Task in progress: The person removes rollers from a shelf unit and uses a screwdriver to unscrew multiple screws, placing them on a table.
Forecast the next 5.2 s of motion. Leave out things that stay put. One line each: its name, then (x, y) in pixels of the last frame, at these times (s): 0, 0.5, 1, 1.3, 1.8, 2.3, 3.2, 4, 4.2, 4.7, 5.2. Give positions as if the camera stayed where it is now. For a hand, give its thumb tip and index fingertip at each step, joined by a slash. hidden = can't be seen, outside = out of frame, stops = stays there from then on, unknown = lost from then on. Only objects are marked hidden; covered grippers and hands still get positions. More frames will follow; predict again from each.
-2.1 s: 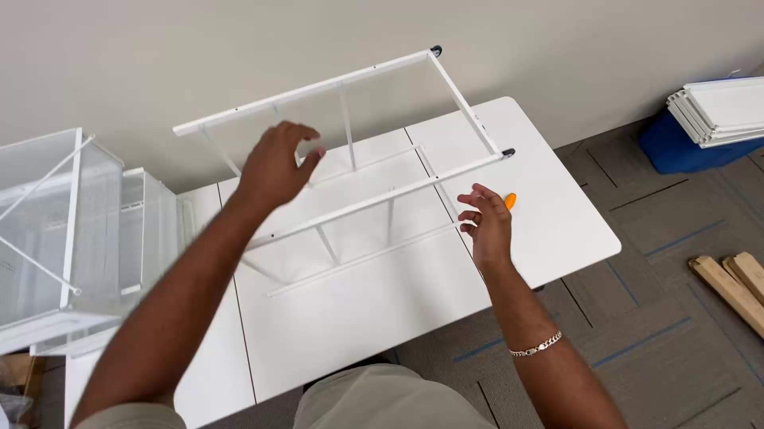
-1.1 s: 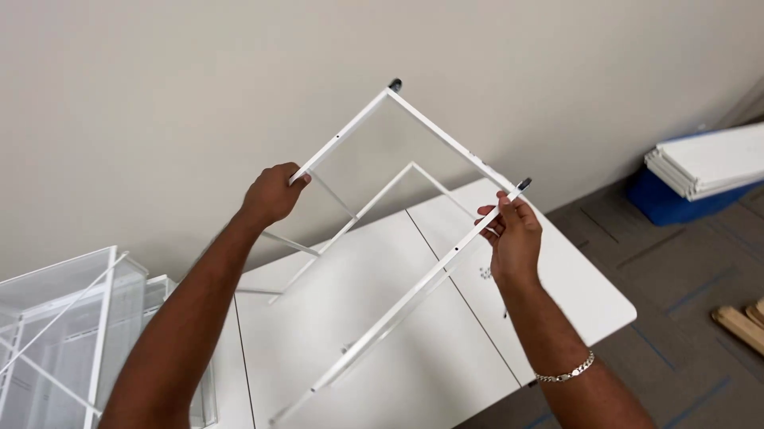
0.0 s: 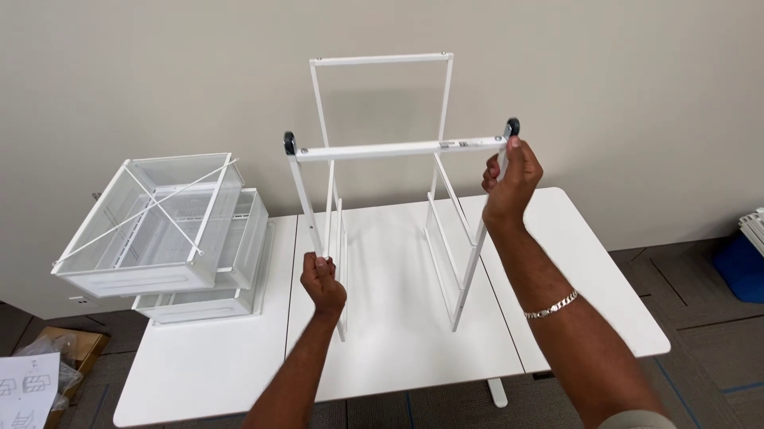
white metal shelf frame: (394, 179) (389, 181) (388, 190) (388, 191) (380, 190) stops
black caster wheel: (290, 143) (300, 174) (309, 197) (309, 196) (296, 188) (290, 186) (284, 186) (290, 165) (328, 116) (589, 159) (529, 256)
black caster wheel: (512, 127) (509, 150) (510, 162) (509, 162) (488, 157) stops
small silver screw: (304, 151) (315, 181) (324, 202) (324, 201) (305, 191) stops
left hand: (314, 258)/(330, 265) (323, 264)/(336, 271) (327, 268)/(338, 275) (326, 270)/(336, 272) (279, 213)/(288, 187) (289, 195)/(309, 195) (294, 197)/(307, 194) (284, 193)/(301, 184) (290, 192)/(309, 192) (357, 224)/(322, 213) (469, 184)/(453, 162)
right hand: (515, 138)/(500, 155) (510, 159)/(493, 171) (510, 169)/(489, 171) (506, 174)/(487, 170) (359, 171)/(364, 157) (291, 194)/(285, 181) (283, 196)/(287, 186) (289, 173)/(293, 166) (337, 115)/(332, 118) (609, 155)/(602, 159) (524, 255)/(527, 256)

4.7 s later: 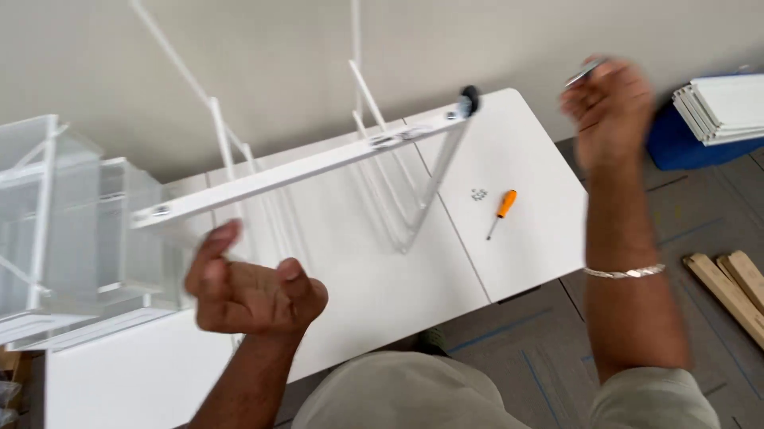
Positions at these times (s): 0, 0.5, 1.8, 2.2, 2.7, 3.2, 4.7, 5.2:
black caster wheel: (584, 75) (490, 182) hidden hidden (490, 183) stops
left hand: (272, 262)/(200, 269) (436, 149)/(408, 116) (447, 134)/(439, 110) (459, 138)/(457, 108) (482, 110)/(463, 118) (482, 115)/(465, 102) (470, 119)/(459, 101) (469, 115)/(460, 100)
right hand: (613, 69)/(604, 75) (485, 182)/(488, 182) (449, 122)/(440, 90) (461, 116)/(431, 106) (468, 116)/(447, 125) (472, 112)/(442, 121) (465, 114)/(446, 113) (468, 115)/(450, 116)

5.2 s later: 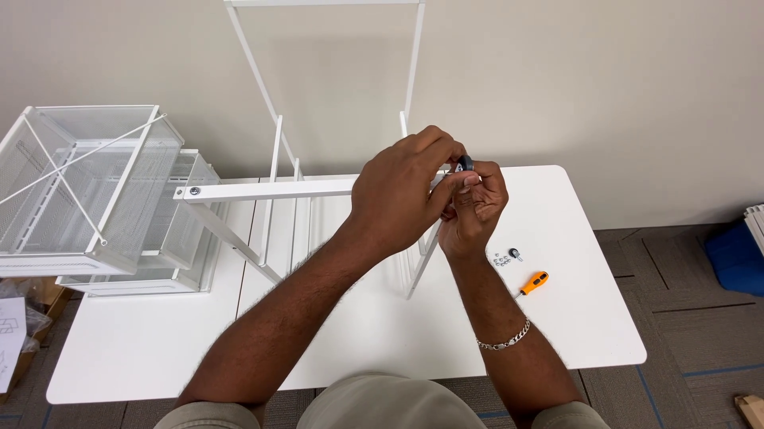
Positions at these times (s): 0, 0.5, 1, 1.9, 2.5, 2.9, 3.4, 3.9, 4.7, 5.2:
black caster wheel: (464, 164) (464, 161) (464, 149) (535, 136) (539, 254) (529, 250) (526, 247) (526, 247) hidden hidden
orange-handled screwdriver: (528, 287) (528, 287) (528, 287) (528, 287) (528, 287) (528, 287) (531, 283) (547, 285) outside outside
small silver screw: (195, 191) (195, 191) (195, 191) (195, 191) (195, 191) (195, 191) (195, 191) (195, 191) (195, 191) (178, 175)
left hand: (465, 175)/(461, 161) (464, 171)/(461, 159) (466, 163)/(460, 150) (462, 175)/(453, 152) (457, 170)/(443, 168) (435, 172)/(425, 164) (427, 183)/(417, 165) (324, 206)/(305, 185) (207, 179)/(203, 156) (208, 178)/(224, 165)
right hand: (471, 176)/(459, 174) (471, 174)/(457, 169) (473, 168)/(456, 162) (527, 153)/(548, 144) (540, 260)/(541, 258) (533, 259)/(529, 255) (529, 270)/(548, 273) (555, 266)/(561, 266) (207, 23)/(200, 64) outside/(118, 13)

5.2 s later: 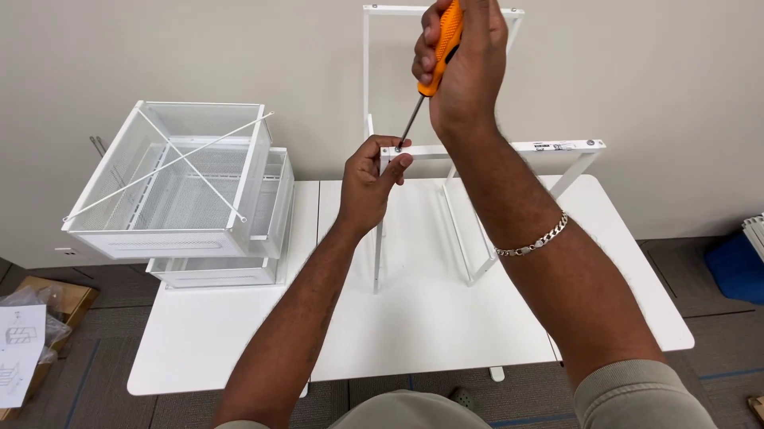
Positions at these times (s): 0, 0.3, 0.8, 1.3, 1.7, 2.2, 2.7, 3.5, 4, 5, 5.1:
orange-handled screwdriver: (434, 72) (427, 77) (426, 75) (414, 71) (416, 72) (422, 72) (419, 74) (413, 71) (415, 79) (409, 81) (406, 80)
right hand: outside/(441, 11) outside/(434, 16) outside/(427, 17) outside/(408, 23) outside/(413, 25) outside/(423, 28) outside/(422, 30) outside/(407, 6) outside/(423, 17) outside/(414, 13) outside/(407, 19)

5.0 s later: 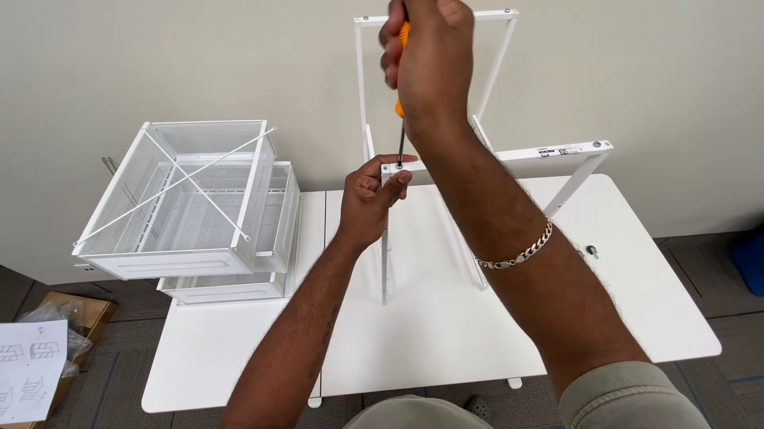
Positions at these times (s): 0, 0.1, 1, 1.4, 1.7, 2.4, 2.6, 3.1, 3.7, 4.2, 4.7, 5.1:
orange-handled screwdriver: (402, 95) (400, 94) (408, 128) (409, 97) (382, 103) (404, 87) (405, 88) (407, 85) (383, 83) (401, 103) (395, 89) (399, 87)
right hand: outside/(405, 25) outside/(399, 32) outside/(418, 32) outside/(426, 27) (357, 2)/(350, 57) outside/(405, 33) outside/(405, 41) (423, 0)/(423, 28) outside/(358, 16) outside/(398, 65) outside/(393, 26) outside/(385, 17)

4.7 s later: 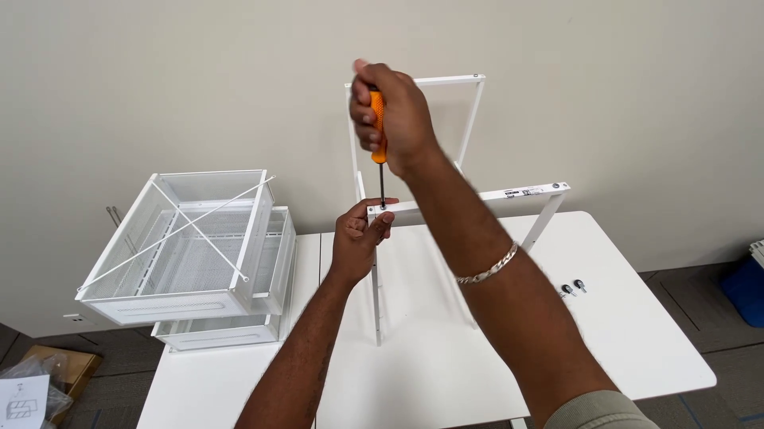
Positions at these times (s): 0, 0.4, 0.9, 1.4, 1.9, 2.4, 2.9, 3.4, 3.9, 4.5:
right hand: (372, 58)/(376, 95) (367, 50)/(369, 88) (385, 58)/(379, 110) (388, 46)/(391, 96) (377, 51)/(368, 99) (376, 58)/(391, 118) (394, 48)/(366, 96) (377, 72)/(374, 83) (348, 90)/(367, 89) (379, 85)/(384, 92)

